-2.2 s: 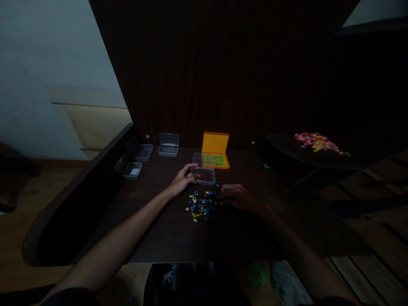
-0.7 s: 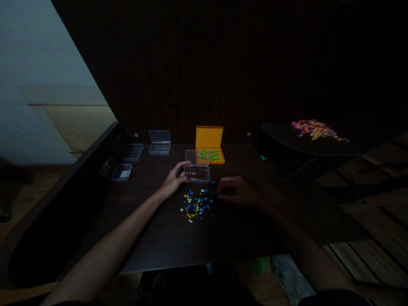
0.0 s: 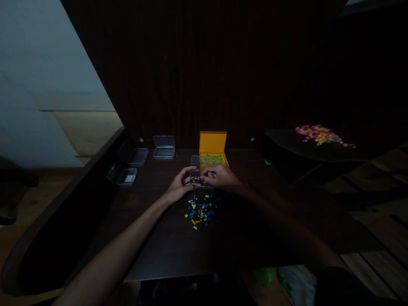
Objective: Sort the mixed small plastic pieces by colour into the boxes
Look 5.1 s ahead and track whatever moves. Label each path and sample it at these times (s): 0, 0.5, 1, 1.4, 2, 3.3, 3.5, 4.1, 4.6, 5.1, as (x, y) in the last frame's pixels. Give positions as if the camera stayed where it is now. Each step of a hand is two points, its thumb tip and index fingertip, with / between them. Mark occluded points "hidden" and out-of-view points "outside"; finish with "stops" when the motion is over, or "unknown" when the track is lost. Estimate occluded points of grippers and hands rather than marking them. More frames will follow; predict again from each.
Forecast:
right hand: (202, 178)/(201, 178) (199, 180)/(196, 181) (199, 185)/(195, 186) (198, 184)/(194, 183) (218, 204)/(215, 204) (224, 213)/(219, 213) (225, 214)/(221, 213) (222, 212)/(218, 209) (218, 199)/(215, 197) (202, 185)/(198, 182)

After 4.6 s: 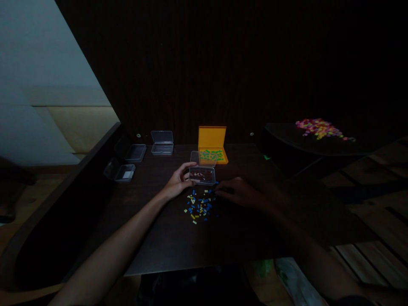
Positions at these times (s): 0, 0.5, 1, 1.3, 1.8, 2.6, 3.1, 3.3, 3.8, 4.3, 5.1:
clear plastic hinged box with brown pieces: (203, 173) (197, 171) (197, 170) (196, 170) (199, 171) (204, 172) (197, 171) (195, 169) (195, 169) (204, 172) (204, 173)
right hand: (217, 193)/(214, 192) (201, 181)/(197, 178) (198, 181)/(199, 180) (202, 178)/(196, 179) (209, 177)/(203, 180) (223, 200)/(220, 203) (202, 179)/(202, 179) (196, 182)/(195, 182) (196, 178)/(192, 179) (219, 202)/(214, 204) (220, 207)/(217, 212)

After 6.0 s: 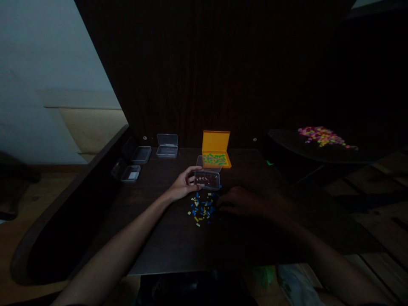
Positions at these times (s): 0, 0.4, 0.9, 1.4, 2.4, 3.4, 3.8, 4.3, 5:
clear plastic hinged box with brown pieces: (207, 177) (207, 176) (201, 174) (200, 172) (208, 176) (207, 176) (201, 174) (201, 174) (209, 176)
right hand: (222, 209)/(217, 212) (222, 211)/(221, 207) (205, 185)/(206, 183) (201, 186)/(200, 187) (218, 205)/(216, 204) (216, 200)/(213, 200) (207, 186)/(203, 186) (208, 184)/(205, 185) (211, 210)/(210, 210)

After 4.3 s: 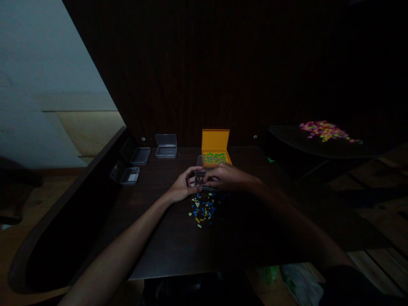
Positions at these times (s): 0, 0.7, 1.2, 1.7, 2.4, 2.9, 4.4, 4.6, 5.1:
right hand: (209, 184)/(205, 185) (212, 210)/(211, 210) (210, 209)/(211, 210) (211, 198)/(211, 199) (211, 184)/(210, 186) (204, 218)/(202, 215) (212, 184)/(210, 184) (216, 184)/(212, 186) (209, 214)/(204, 216)

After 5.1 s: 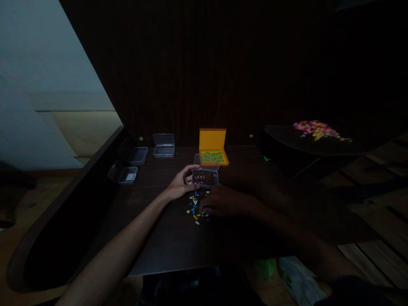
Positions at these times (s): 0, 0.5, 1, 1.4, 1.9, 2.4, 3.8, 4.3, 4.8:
right hand: (206, 211)/(202, 213) (206, 210)/(205, 211) (203, 209)/(204, 210) (208, 192)/(207, 192) (215, 183)/(213, 188) (215, 186)/(212, 189) (219, 191)/(217, 191) (218, 182)/(220, 187) (218, 182)/(219, 187)

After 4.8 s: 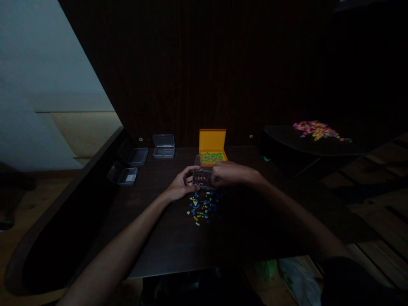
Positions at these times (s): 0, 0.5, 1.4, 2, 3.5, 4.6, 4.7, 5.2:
right hand: (218, 183)/(219, 188) (221, 187)/(222, 190) (199, 213)/(199, 213) (194, 217)/(194, 214) (216, 184)/(216, 187) (220, 190)/(217, 192) (218, 190)/(216, 191) (217, 185)/(217, 188)

